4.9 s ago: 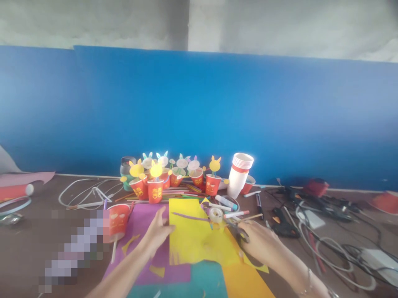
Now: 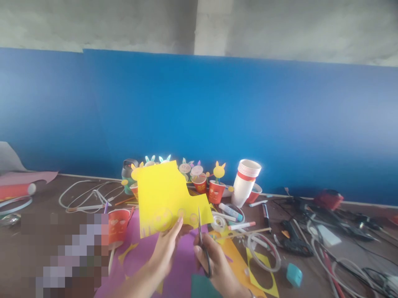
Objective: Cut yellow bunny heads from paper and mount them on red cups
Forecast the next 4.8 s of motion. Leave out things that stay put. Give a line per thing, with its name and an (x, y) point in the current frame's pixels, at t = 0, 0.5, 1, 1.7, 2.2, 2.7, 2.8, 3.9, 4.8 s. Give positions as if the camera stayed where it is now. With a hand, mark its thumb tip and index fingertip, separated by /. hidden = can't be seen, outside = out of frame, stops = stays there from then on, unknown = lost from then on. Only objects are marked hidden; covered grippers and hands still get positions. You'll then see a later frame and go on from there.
yellow paper sheet: (169, 199) (169, 196) (170, 195) (170, 191) (172, 190) (175, 192) (175, 192) (183, 196) (195, 203)
black-handled scissors: (201, 238) (201, 239) (202, 238) (204, 238) (206, 237) (209, 238) (209, 238) (213, 244) (208, 245)
left hand: (182, 219)/(187, 221) (183, 217)/(187, 221) (182, 215)/(187, 217) (183, 212)/(186, 212) (181, 213)/(185, 211) (182, 215)/(188, 219) (182, 216)/(189, 220) (188, 222)/(192, 225) (190, 230)/(194, 216)
right hand: (194, 247)/(195, 254) (194, 246)/(196, 253) (195, 246)/(197, 252) (199, 246)/(201, 249) (202, 248)/(205, 250) (207, 250)/(206, 250) (208, 250)/(207, 250) (216, 260)/(213, 262) unknown

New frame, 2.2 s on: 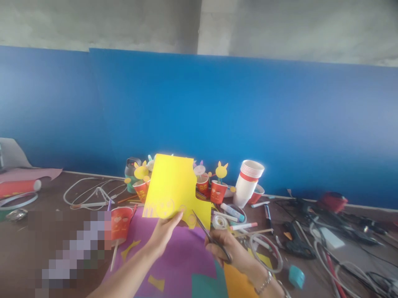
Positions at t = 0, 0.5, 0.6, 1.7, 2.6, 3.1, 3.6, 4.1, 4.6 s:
yellow paper sheet: (175, 189) (177, 191) (177, 191) (186, 195) (197, 203) (157, 192) (169, 202) stops
black-handled scissors: (208, 237) (211, 238) (211, 238) (215, 244) (209, 245) (206, 245) (197, 242) stops
left hand: (183, 212)/(187, 210) (184, 214)/(190, 218) (185, 215)/(191, 219) (190, 221)/(195, 224) (193, 229)/(196, 215) (175, 209)/(176, 206) (183, 217)/(189, 219) (184, 218)/(194, 223) (184, 217)/(193, 219)
right hand: (204, 247)/(206, 249) (209, 249)/(208, 249) (210, 249)/(208, 250) (218, 259)/(215, 261) unknown

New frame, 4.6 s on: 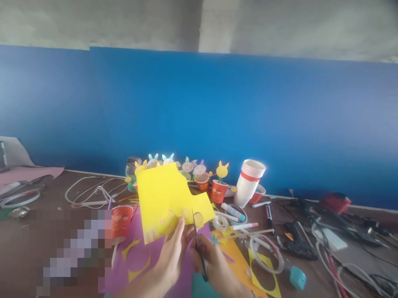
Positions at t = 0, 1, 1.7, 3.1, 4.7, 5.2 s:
yellow paper sheet: (169, 201) (170, 194) (181, 199) (182, 198) (192, 197) (197, 202)
black-handled scissors: (198, 242) (203, 241) (203, 239) (206, 237) (219, 240) (223, 245)
left hand: (184, 216)/(193, 218) (185, 217)/(185, 217) (195, 226)/(195, 227) (194, 224)/(197, 232) (197, 231)/(199, 232) (200, 239)/(201, 236)
right hand: (189, 254)/(194, 255) (196, 251)/(200, 254) (195, 245)/(200, 256) (195, 244)/(196, 246) (218, 251)/(208, 236) (223, 259)/(214, 236)

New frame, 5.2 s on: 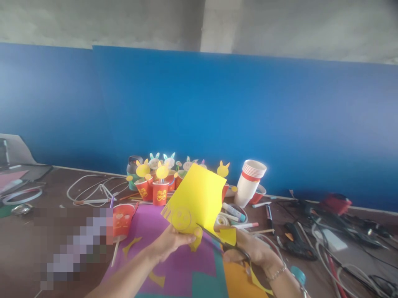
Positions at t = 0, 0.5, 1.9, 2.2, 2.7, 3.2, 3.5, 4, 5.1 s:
yellow paper sheet: (198, 201) (180, 187) (184, 197) (183, 197) (187, 191) (194, 199) (199, 205) (201, 209) (203, 211)
black-handled scissors: (223, 244) (217, 235) (200, 239) (200, 239) (225, 236) (229, 241) (227, 244) (225, 244) (224, 246)
left hand: (200, 237)/(201, 235) (181, 209)/(181, 217) (187, 217)/(191, 230) (184, 216)/(189, 227) (180, 211)/(178, 221) (183, 215)/(180, 215) (186, 219)/(184, 223) (188, 220)/(189, 224) (190, 221)/(190, 224)
right hand: (223, 258)/(215, 235) (218, 253)/(213, 250) (190, 246)/(197, 256) (192, 249)/(197, 254) (226, 252)/(223, 253) (230, 259)/(227, 259) (227, 261)/(233, 264) (226, 262)/(224, 263) (224, 263)/(225, 266)

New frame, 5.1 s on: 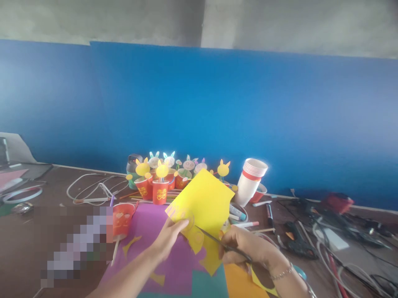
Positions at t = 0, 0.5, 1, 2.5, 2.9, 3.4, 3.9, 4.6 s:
yellow paper sheet: (203, 210) (203, 208) (206, 209) (204, 208) (202, 200) (199, 200) (199, 198) (202, 197)
black-handled scissors: (225, 245) (223, 244) (223, 246) (223, 244) (222, 247) (204, 237) stops
right hand: (224, 262)/(225, 266) (226, 259)/(225, 264) (225, 260)/(224, 264) (223, 258)/(223, 260) (220, 263)/(226, 268) (196, 247)/(199, 251) (196, 242)/(200, 251) (194, 242)/(197, 248)

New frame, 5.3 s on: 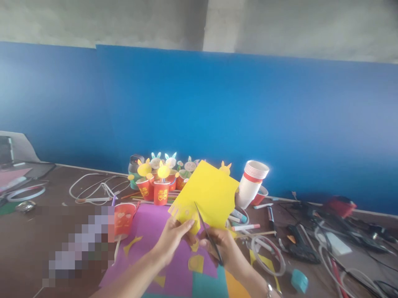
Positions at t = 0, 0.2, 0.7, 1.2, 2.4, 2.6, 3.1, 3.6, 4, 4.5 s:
yellow paper sheet: (207, 197) (210, 196) (213, 199) (218, 204) (218, 215) (219, 217) (214, 225) (216, 229) (218, 233) (216, 236)
black-handled scissors: (207, 233) (210, 233) (211, 233) (214, 234) (220, 240) (218, 239) (214, 237) (211, 235) (210, 234) (217, 225)
left hand: (196, 219)/(196, 228) (196, 218)/(196, 225) (198, 222)/(196, 227) (200, 226)/(199, 229) (194, 215)/(194, 229) (197, 220)/(198, 236) (197, 220)/(198, 239) (199, 223)/(200, 241) (198, 221)/(196, 240) (199, 227)/(199, 230)
right hand: (199, 240)/(202, 248) (204, 241)/(207, 247) (206, 242)/(209, 249) (208, 243)/(213, 251) (217, 250)/(217, 253) (216, 251)/(221, 255) (212, 247)/(216, 256) (207, 240)/(202, 251) (204, 240)/(207, 250) (209, 227)/(212, 235)

